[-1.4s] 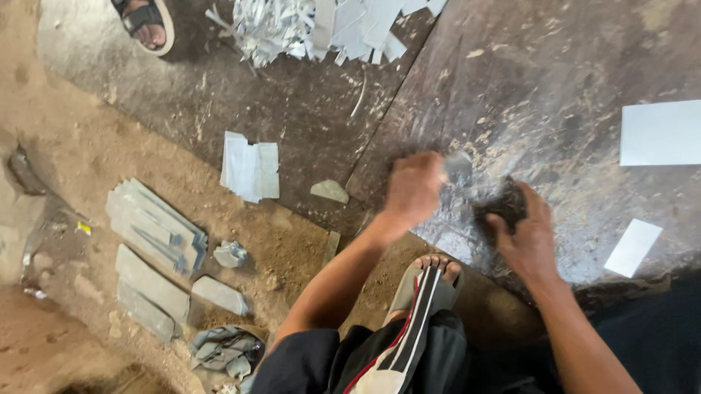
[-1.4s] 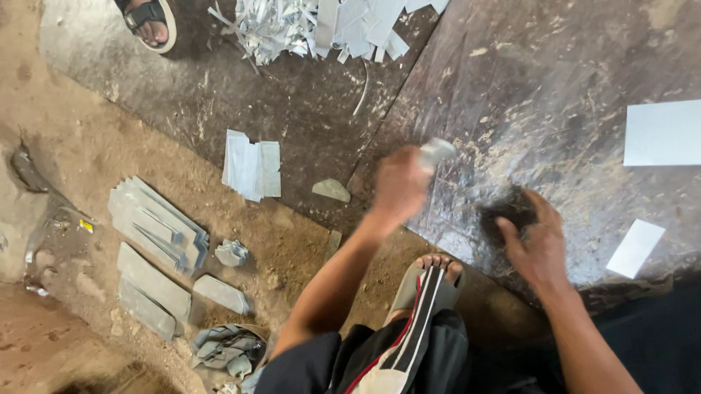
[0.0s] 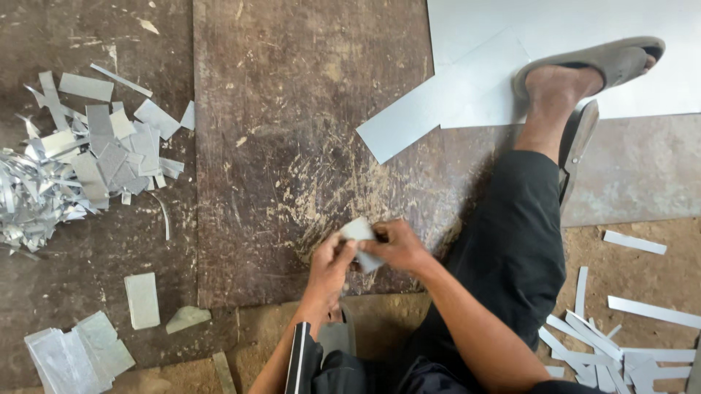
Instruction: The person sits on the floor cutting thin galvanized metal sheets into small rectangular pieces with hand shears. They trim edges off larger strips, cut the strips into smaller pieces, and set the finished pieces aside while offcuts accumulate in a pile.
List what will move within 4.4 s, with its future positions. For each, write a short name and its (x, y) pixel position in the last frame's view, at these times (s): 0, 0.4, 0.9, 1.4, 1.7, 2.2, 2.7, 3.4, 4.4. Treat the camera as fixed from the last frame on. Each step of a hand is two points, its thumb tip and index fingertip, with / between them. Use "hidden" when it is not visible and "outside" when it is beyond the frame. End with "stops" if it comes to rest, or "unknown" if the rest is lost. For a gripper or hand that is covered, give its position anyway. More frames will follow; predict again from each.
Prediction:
small rectangular metal template: (363, 243) (256, 295) (243, 262) (261, 263) (269, 258) (266, 259) (263, 259) (268, 232) hidden
long galvanized metal strip: (449, 91) (425, 109) (331, 165) (318, 196) (319, 200) (315, 197) (311, 189) (336, 161) (352, 180)
left hand: (354, 242)/(352, 230) (244, 299)/(249, 299) (243, 267)/(243, 262) (258, 263)/(257, 256) (265, 258)/(264, 249) (265, 259)/(260, 245) (265, 256)/(265, 248) (255, 242)/(253, 239) (252, 248)/(252, 251)
right hand: (366, 245)/(369, 239) (409, 153)/(416, 132) (292, 207)/(301, 200) (287, 227)/(297, 217) (286, 231)/(295, 222) (287, 231)/(293, 224) (284, 226)/(294, 210) (536, 355)/(546, 359) outside

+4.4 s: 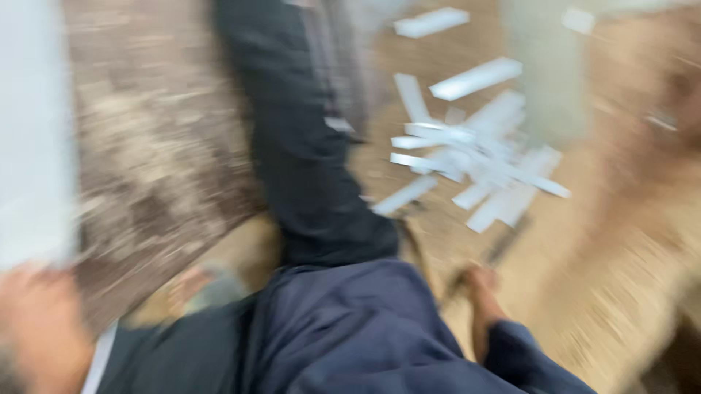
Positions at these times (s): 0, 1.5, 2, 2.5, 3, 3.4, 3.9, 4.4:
long galvanized metal strip: (33, 131) outside outside outside outside outside outside outside
dark long-handled metal shears: (485, 266) (100, 222) (26, 237) outside outside outside outside outside
left hand: (28, 281)/(31, 284) outside outside outside outside outside outside outside
right hand: (466, 250)/(473, 270) (190, 215)/(217, 211) (137, 230)/(172, 231) (129, 233)/(175, 232) (128, 232)/(176, 230) (120, 231)/(162, 232) (117, 229)/(160, 231) (79, 213)/(100, 189)

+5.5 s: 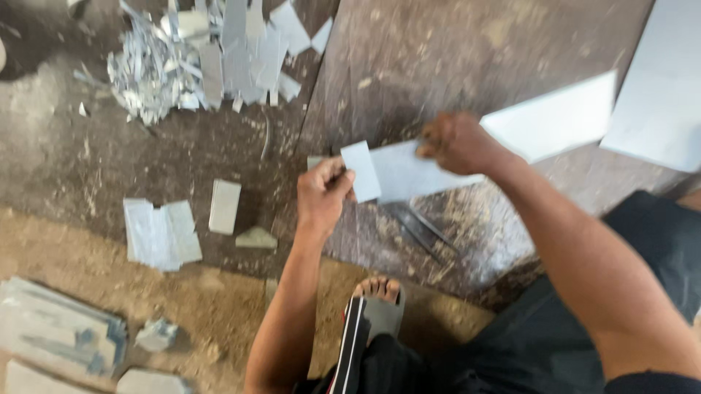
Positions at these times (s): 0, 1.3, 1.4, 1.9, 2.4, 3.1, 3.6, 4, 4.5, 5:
small rectangular metal template: (360, 171) (352, 165) (343, 163) (354, 163) (354, 163) (357, 169) (360, 176) (311, 177) (320, 203) (366, 198)
long galvanized metal strip: (487, 142) (444, 117) (433, 111) (445, 108) (448, 107) (452, 114) (467, 112) (468, 111) (495, 129) (452, 181)
left hand: (352, 173)/(353, 161) (344, 162)/(346, 162) (337, 160)/(339, 160) (346, 160)/(347, 159) (346, 159)/(348, 159) (350, 166)/(350, 165) (351, 174)/(351, 171) (305, 175)/(299, 165) (313, 204)/(311, 197) (357, 195)/(357, 186)
right hand: (421, 147)/(436, 143) (429, 266)/(438, 260) (441, 278)/(449, 280) (437, 281)/(440, 290) (427, 272)/(437, 289) (417, 263)/(434, 282) (417, 254)/(437, 272) (423, 209)/(445, 212) (434, 145)/(440, 133) (411, 181)/(422, 177)

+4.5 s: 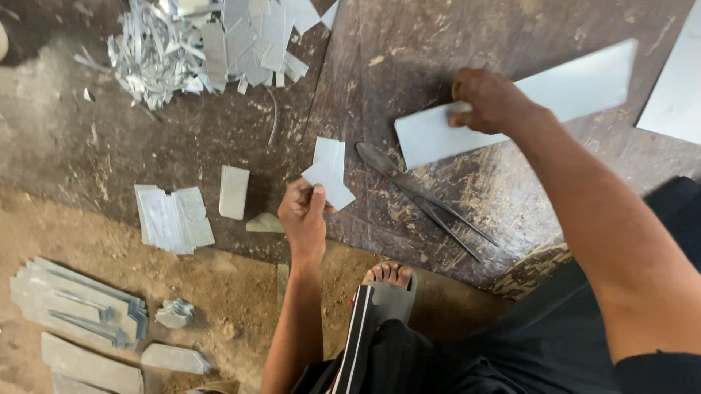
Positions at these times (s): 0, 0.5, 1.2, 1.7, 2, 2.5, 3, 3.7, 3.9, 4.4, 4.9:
small rectangular metal template: (329, 187) (376, 181) (381, 180) (361, 146) (361, 146) (371, 143) (370, 143) (372, 150) (372, 149) (352, 161) (310, 174)
long galvanized metal strip: (517, 106) (468, 164) (477, 146) (441, 91) (441, 85) (460, 90) (462, 90) (462, 96) (463, 95) (481, 94) (480, 98)
dark long-handled metal shears: (419, 196) (419, 196) (419, 196) (421, 210) (450, 226) (429, 209) (426, 207) (415, 199) (414, 198) (420, 198) (429, 205)
small cut metal rectangle: hidden hidden hidden hidden hidden hidden hidden hidden hidden (360, 162) (323, 162)
left hand: (321, 188)/(319, 180) (367, 178)/(367, 169) (370, 176)/(371, 171) (351, 144)/(351, 145) (353, 142)/(351, 146) (362, 137)/(363, 140) (362, 138)/(362, 140) (365, 146)/(364, 145) (364, 144)/(362, 145) (344, 158)/(345, 150) (303, 171)/(299, 180)
right hand: (449, 124)/(456, 111) (423, 163)/(435, 159) (434, 166)/(456, 167) (461, 259)/(472, 255) (469, 283)/(478, 290) (445, 261)/(446, 262) (442, 258)/(453, 269) (434, 245)/(450, 263) (432, 246)/(449, 266) (443, 249)/(466, 258) (455, 148)/(459, 122)

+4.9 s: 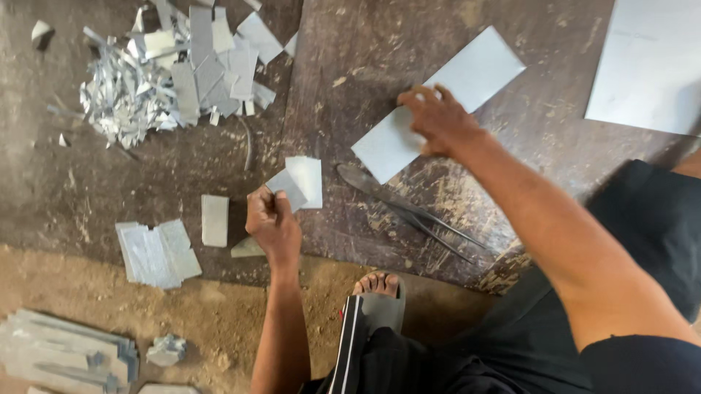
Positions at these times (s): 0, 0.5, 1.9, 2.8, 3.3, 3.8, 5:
small rectangular metal template: (286, 193) (337, 208) (367, 214) (332, 178) (331, 162) (341, 152) (338, 155)
long galvanized metal strip: (438, 105) (469, 140) (463, 229) (386, 120) (386, 103) (404, 101) (405, 104)
dark long-handled metal shears: (405, 210) (405, 210) (405, 210) (405, 217) (412, 225) (406, 216) (397, 217)
left hand: (279, 191)/(276, 199) (326, 211)/(325, 205) (362, 207)/(362, 197) (324, 177)/(323, 175) (322, 158)/(322, 158) (331, 149)/(331, 150) (331, 152)/(330, 150)
right hand: (422, 154)/(423, 129) (449, 169)/(465, 147) (434, 208)/(457, 216) (451, 257)/(462, 252) (446, 283)/(474, 299) (437, 268)/(438, 274) (420, 264)/(436, 281)

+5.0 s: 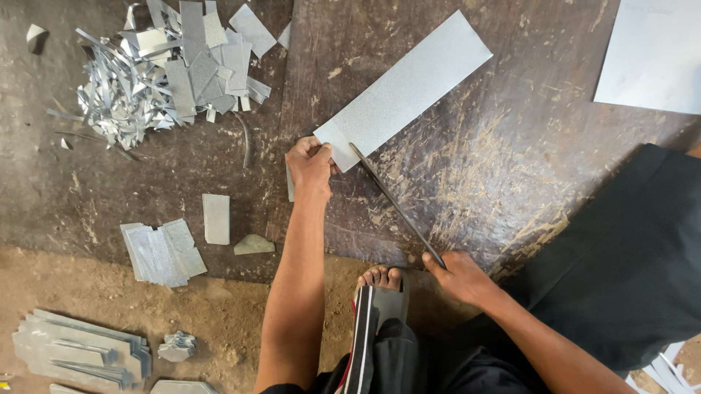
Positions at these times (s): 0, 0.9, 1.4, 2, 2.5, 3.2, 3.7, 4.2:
small rectangular metal template: (336, 147) (331, 168) (281, 187) (331, 198) (355, 197) (370, 209) (333, 188) (320, 158)
long galvanized metal strip: (403, 92) (426, 99) (427, 101) (463, 134) (443, 200) (444, 212) (388, 137) (362, 102)
dark long-handled metal shears: (399, 208) (396, 197) (406, 201) (406, 201) (406, 201) (406, 201) (418, 210) (428, 216)
small cut metal rectangle: hidden (336, 167) (287, 175) stops
left hand: (329, 144)/(329, 142) (320, 168)/(319, 163) (273, 188)/(271, 194) (320, 199)/(318, 189) (345, 198)/(344, 189) (360, 203)/(361, 193) (325, 190)/(325, 185) (313, 160)/(313, 159)
right hand: (423, 255)/(440, 272) (429, 245)/(453, 258) (426, 146)/(428, 128) (448, 145)/(465, 119) (438, 193)/(449, 189) (440, 205)/(448, 201) (448, 239)/(468, 237) (459, 265)/(479, 274)

